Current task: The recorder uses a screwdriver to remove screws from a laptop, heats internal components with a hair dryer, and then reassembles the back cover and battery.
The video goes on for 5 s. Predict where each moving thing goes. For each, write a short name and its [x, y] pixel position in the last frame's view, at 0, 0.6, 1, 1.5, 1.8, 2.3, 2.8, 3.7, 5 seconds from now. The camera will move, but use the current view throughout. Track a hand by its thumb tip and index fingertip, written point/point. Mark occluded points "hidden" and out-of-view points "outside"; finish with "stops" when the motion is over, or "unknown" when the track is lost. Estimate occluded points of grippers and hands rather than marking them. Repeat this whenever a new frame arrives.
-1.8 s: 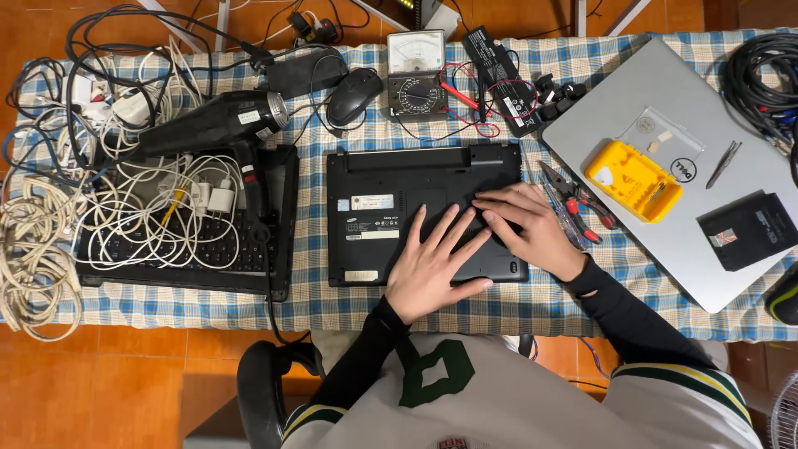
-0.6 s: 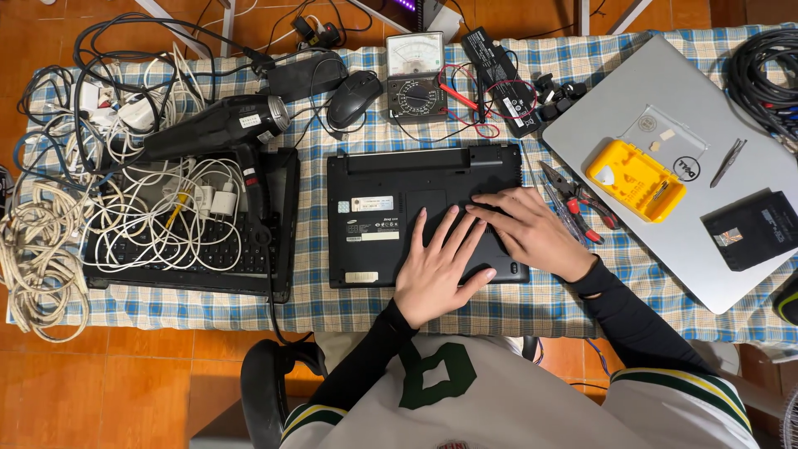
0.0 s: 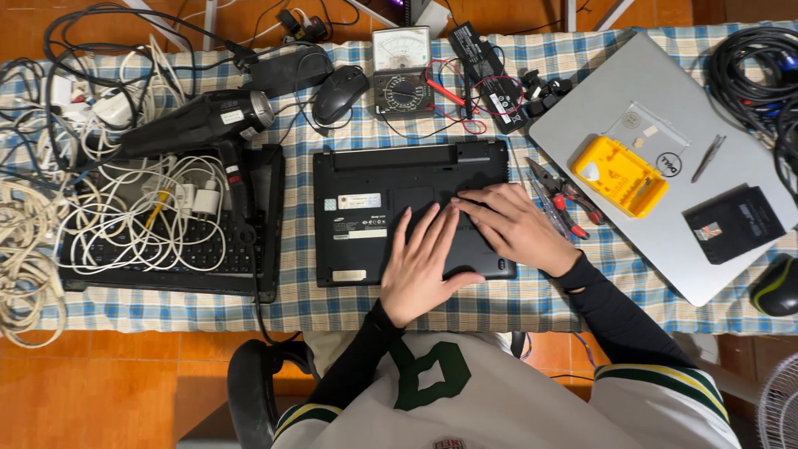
left hand: [482, 280]/[451, 210] [432, 233]/[425, 201] [430, 234]/[425, 213] [429, 233]/[425, 214] [429, 235]/[424, 215] [429, 236]/[423, 205] [393, 230]/[392, 205] [382, 217]/[368, 192] [470, 278]/[462, 222]
right hand: [477, 225]/[458, 203] [453, 252]/[445, 201] [462, 248]/[449, 227] [463, 249]/[450, 231] [464, 249]/[449, 232] [479, 234]/[468, 221] [534, 187]/[521, 184] [585, 160]/[559, 159] [583, 162]/[559, 163]

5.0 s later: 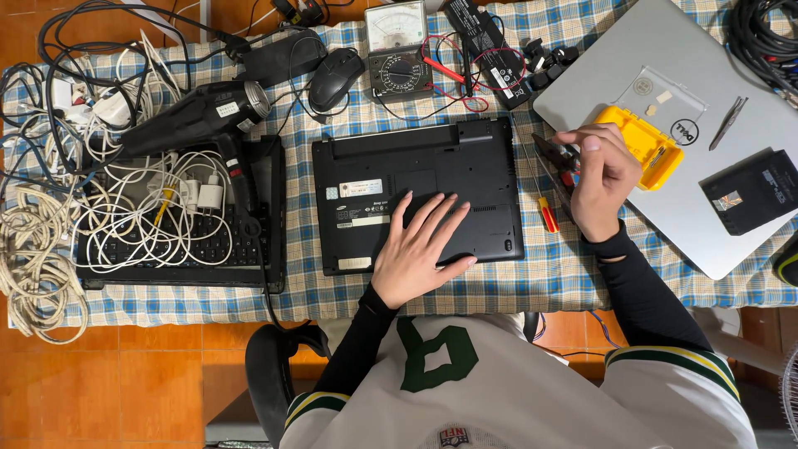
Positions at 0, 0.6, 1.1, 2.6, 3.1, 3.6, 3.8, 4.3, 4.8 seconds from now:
left hand: [473, 262]/[463, 205] [474, 262]/[461, 203] [476, 260]/[460, 197] [507, 266]/[519, 245] [509, 257]/[513, 248] [522, 261]/[520, 236] [522, 259]/[520, 235] [526, 258]/[516, 239] [527, 255]/[517, 226]
right hand: [588, 135]/[563, 138] [586, 137]/[561, 138] [584, 136]/[560, 138] [571, 137]/[549, 140] [569, 135]/[548, 139] [572, 134]/[550, 139] [570, 134]/[550, 138] stops

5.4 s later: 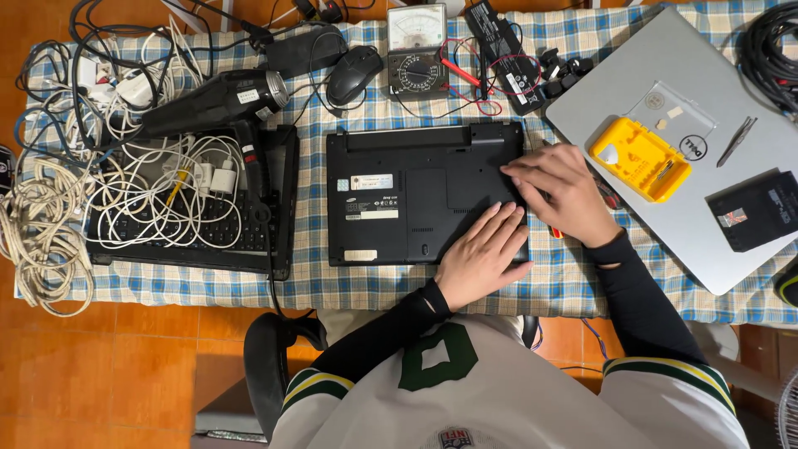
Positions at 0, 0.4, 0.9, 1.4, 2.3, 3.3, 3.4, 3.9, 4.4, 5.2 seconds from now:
long black laptop battery: [504, 59] [504, 59] [504, 59] [504, 59] [515, 47] [581, 8] outside [474, 72] [449, 96] [406, 112]
left hand: [531, 264]/[521, 226] [535, 264]/[524, 221] [537, 265]/[524, 216] [544, 274]/[525, 213] [408, 144]/[396, 142] [412, 147]/[400, 146] [412, 148]/[399, 146] [411, 158]/[398, 154] [405, 150]/[394, 153] [348, 115]/[351, 99]
right hand: [515, 183]/[506, 169] [514, 190]/[503, 175] [516, 190]/[503, 174] [518, 186]/[506, 170] [521, 98]/[562, 73] [640, 31]/[632, 51] [672, 35]/[651, 57] [553, 106]/[522, 115] [519, 124]/[491, 139] [471, 112]/[469, 90]

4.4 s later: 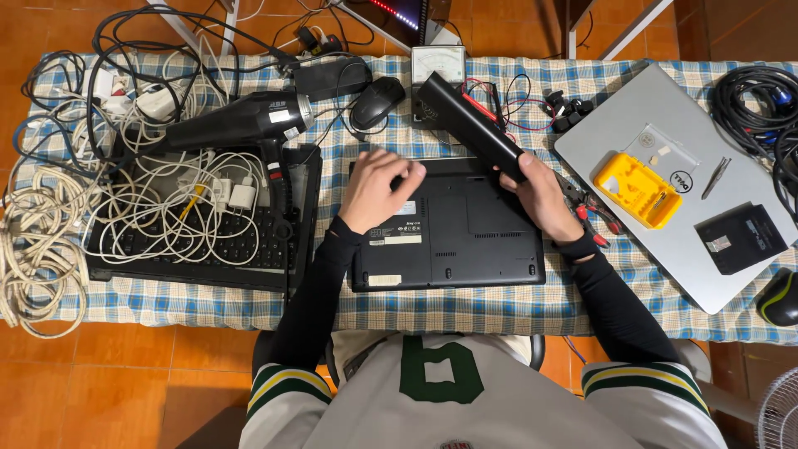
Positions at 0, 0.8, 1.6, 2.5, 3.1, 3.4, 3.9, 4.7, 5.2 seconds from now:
long black laptop battery: [475, 127] [438, 138] [426, 142] [427, 144] [427, 141] [429, 145] [426, 148] stops
left hand: [421, 174]/[407, 178] [378, 139]/[379, 126] [370, 141]/[368, 134] [368, 140]/[366, 131] [368, 143]/[368, 123] [370, 153]/[371, 134] [367, 160]/[368, 142] [366, 158]/[366, 136] [364, 155]/[358, 137]
right hand: [528, 155]/[498, 168] [487, 143]/[483, 124] [467, 156]/[472, 126] [466, 160]/[472, 127] [470, 156]/[477, 126] [470, 157]/[481, 131] [466, 162]/[477, 139] [466, 161]/[472, 134] [465, 162]/[470, 133]

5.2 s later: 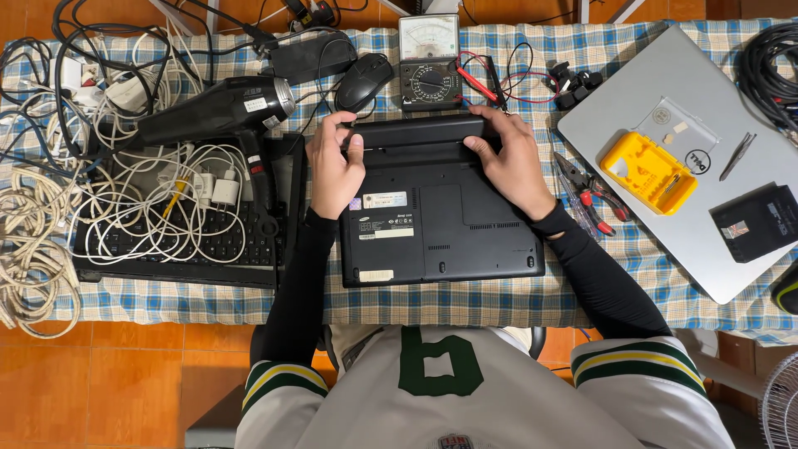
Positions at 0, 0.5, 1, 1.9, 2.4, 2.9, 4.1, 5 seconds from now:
long black laptop battery: [418, 131] [419, 133] [420, 134] [415, 139] [414, 143] [419, 157] [427, 158] [418, 156]
left hand: [357, 136]/[350, 116] [360, 136]/[361, 123] [361, 136]/[364, 125] [357, 134]/[363, 130] [353, 133]/[361, 131] [363, 138]/[371, 147] [393, 171]/[381, 140] [402, 194]/[395, 158]
right hand: [466, 141]/[473, 108] [463, 143]/[472, 112] [463, 143]/[472, 114] [469, 137]/[471, 119] [469, 138]/[473, 124] [470, 134]/[474, 137] [473, 153]/[469, 137] [462, 183]/[464, 141]

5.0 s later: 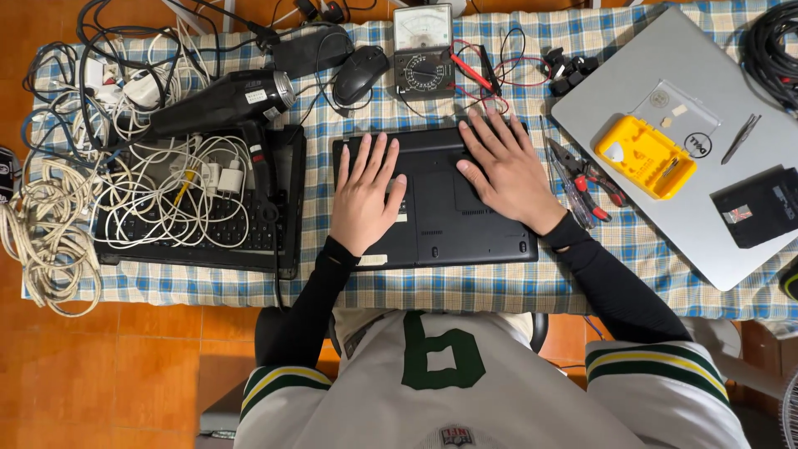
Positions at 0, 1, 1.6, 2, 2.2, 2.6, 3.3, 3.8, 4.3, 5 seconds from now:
left hand: [401, 180]/[395, 144] [402, 191]/[376, 156] [398, 196]/[378, 160] [396, 195]/[378, 158] [401, 199]/[382, 163] [410, 205]/[389, 168] [411, 203]/[389, 167] [410, 202]/[391, 166] [408, 203]/[392, 167] [382, 214]/[346, 183]
right hand: [460, 166]/[462, 125] [462, 167]/[465, 124] [461, 166]/[465, 124] [462, 164]/[465, 123] [464, 164]/[468, 124] [463, 164]/[466, 124] [463, 162]/[465, 123] [460, 166]/[465, 122] [453, 176]/[466, 123] [483, 208]/[516, 165]

